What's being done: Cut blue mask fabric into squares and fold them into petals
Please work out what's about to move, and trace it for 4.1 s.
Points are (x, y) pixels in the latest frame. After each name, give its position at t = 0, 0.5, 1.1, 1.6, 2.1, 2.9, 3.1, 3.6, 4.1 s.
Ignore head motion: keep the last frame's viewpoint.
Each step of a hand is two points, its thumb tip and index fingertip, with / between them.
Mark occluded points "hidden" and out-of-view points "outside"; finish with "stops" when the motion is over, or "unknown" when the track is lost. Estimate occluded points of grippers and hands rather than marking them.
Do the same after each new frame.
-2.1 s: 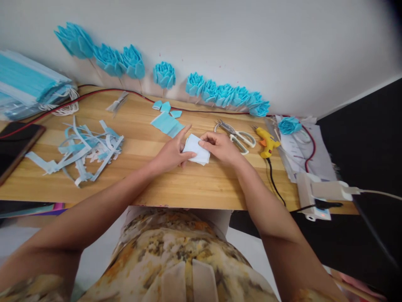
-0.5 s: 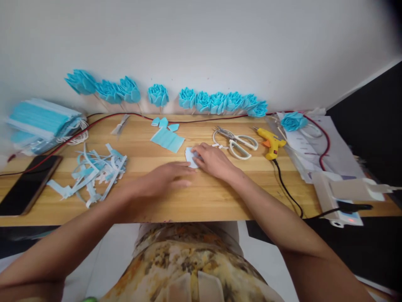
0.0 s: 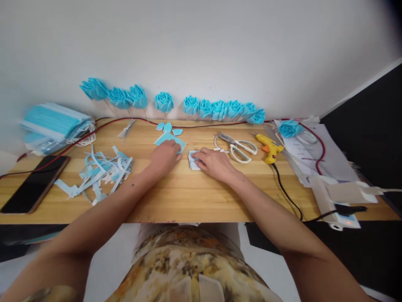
blue and white mask fabric piece: (171, 142) (174, 140) (187, 153) (186, 150) (181, 154) (187, 152) (188, 153) stops
left hand: (179, 154)/(179, 153) (164, 132)/(168, 133) (175, 140)/(184, 139) (173, 134)/(182, 135) (176, 143)/(178, 134) (183, 146)/(188, 140) (185, 148)/(189, 140) (188, 150)/(188, 146) (186, 151)/(186, 151)
right hand: (197, 161)/(194, 158) (210, 143)/(205, 131) (203, 153)/(193, 158) (195, 162)/(192, 162) (192, 169)/(189, 171) (193, 142)/(194, 143) (194, 141)/(195, 143) (195, 143)/(195, 137) (193, 144)/(193, 137)

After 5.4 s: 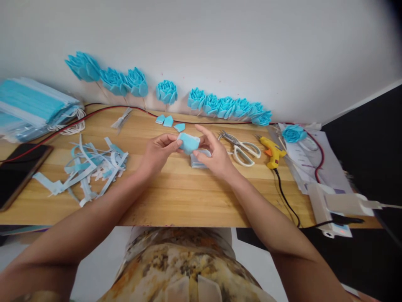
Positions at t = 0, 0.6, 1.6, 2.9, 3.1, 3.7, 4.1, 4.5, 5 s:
blue and white mask fabric piece: (189, 143) (194, 150) (196, 152) (193, 151) (193, 151) (191, 143) (190, 148) (196, 157) (197, 153)
left hand: (184, 141)/(182, 143) (190, 150)/(189, 151) (187, 148)/(189, 151) (187, 148)/(190, 153) (189, 148)/(187, 152) (189, 145)/(182, 148) (189, 146)/(185, 150) (193, 156)/(191, 159) (191, 155)/(188, 161)
right hand: (192, 152)/(193, 126) (199, 143)/(197, 145) (190, 155)/(191, 146) (192, 156)/(193, 156) (192, 155)/(192, 155) (192, 147)/(199, 152) (192, 149)/(194, 142) (197, 145)/(198, 148) (201, 141)/(201, 145)

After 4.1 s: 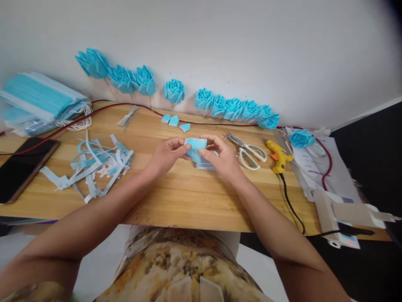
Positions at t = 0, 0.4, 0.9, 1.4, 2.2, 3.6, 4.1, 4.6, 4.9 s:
blue and white mask fabric piece: (196, 148) (201, 158) (203, 154) (202, 157) (194, 147) (174, 129) (170, 127) (176, 133) (179, 136)
white-handled scissors: (247, 151) (247, 151) (247, 151) (247, 151) (247, 151) (236, 147) (209, 160) (208, 160) (205, 159)
left hand: (195, 147)/(190, 150) (198, 157)/(196, 160) (197, 156)/(193, 162) (198, 156)/(199, 153) (193, 145)/(187, 148) (175, 130)/(175, 128) (171, 128)/(171, 125) (179, 133)/(180, 130) (183, 135)/(184, 135)
right hand: (198, 150)/(199, 143) (203, 146)/(204, 150) (207, 142)/(207, 146) (203, 146)/(202, 150) (202, 152)/(199, 135) (243, 144)/(217, 146) (215, 157)/(196, 162) (212, 158)/(194, 162) (210, 159)/(193, 162)

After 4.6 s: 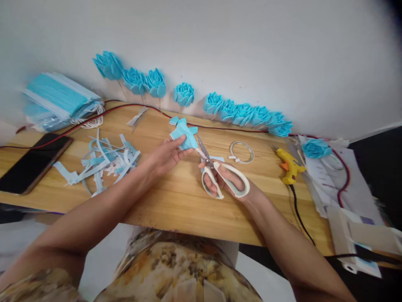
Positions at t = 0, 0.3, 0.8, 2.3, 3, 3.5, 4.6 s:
blue and white mask fabric piece: (184, 137) (187, 140) (188, 139) (185, 137) (191, 143) stops
left hand: (186, 136)/(188, 134) (190, 140)/(191, 139) (190, 138)/(192, 137) (190, 136)/(190, 136) (196, 143)/(196, 142) (199, 146)/(198, 144) (196, 142)/(198, 144)
right hand: (220, 165)/(200, 167) (218, 166)/(199, 167) (224, 158)/(203, 163) (220, 163)/(200, 167) (221, 166)/(200, 148) stops

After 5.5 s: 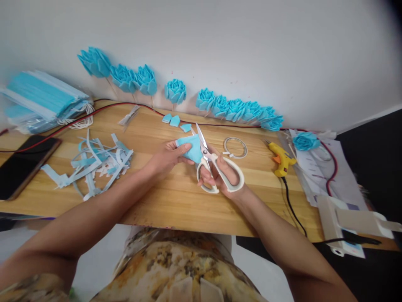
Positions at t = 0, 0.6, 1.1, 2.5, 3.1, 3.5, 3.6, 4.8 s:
blue and white mask fabric piece: (190, 148) (190, 147) (189, 148) (204, 158) (205, 156) (201, 162) stops
white-handled scissors: (210, 160) (213, 160) (247, 147) (251, 151) stops
left hand: (195, 145)/(195, 150) (193, 144)/(194, 147) (193, 146)/(192, 149) (198, 157)/(192, 162) (199, 157)/(190, 163) (199, 154)/(197, 164) stops
right hand: (218, 155)/(198, 142) (219, 158)/(201, 139) (249, 154)/(250, 138) (210, 146)/(209, 151) (214, 143)/(212, 152) (211, 146)/(205, 149) (214, 144)/(209, 146) (207, 150)/(205, 139)

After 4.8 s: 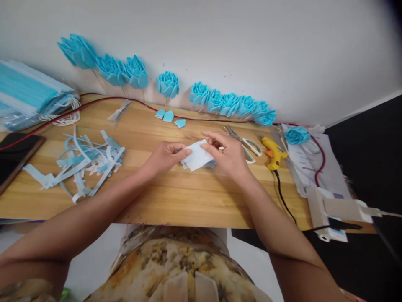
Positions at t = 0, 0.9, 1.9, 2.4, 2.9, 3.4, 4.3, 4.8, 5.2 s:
blue and white mask fabric piece: (197, 155) (196, 156) (191, 159) (201, 150) (222, 134) (204, 156) (204, 157) hidden hidden
left hand: (193, 151)/(192, 158) (196, 149)/(195, 155) (191, 149)/(186, 159) (195, 160)/(189, 165) (200, 169)/(208, 157) (198, 186)/(203, 177) (200, 183)/(204, 173) (201, 180)/(200, 178) (201, 173)/(202, 176)
right hand: (201, 145)/(199, 134) (200, 146)/(201, 148) (197, 149)/(197, 152) (210, 139)/(208, 144) (234, 125)/(234, 132) (204, 150)/(206, 155) (204, 150)/(204, 149) (203, 157)/(203, 157) (202, 158)/(203, 158)

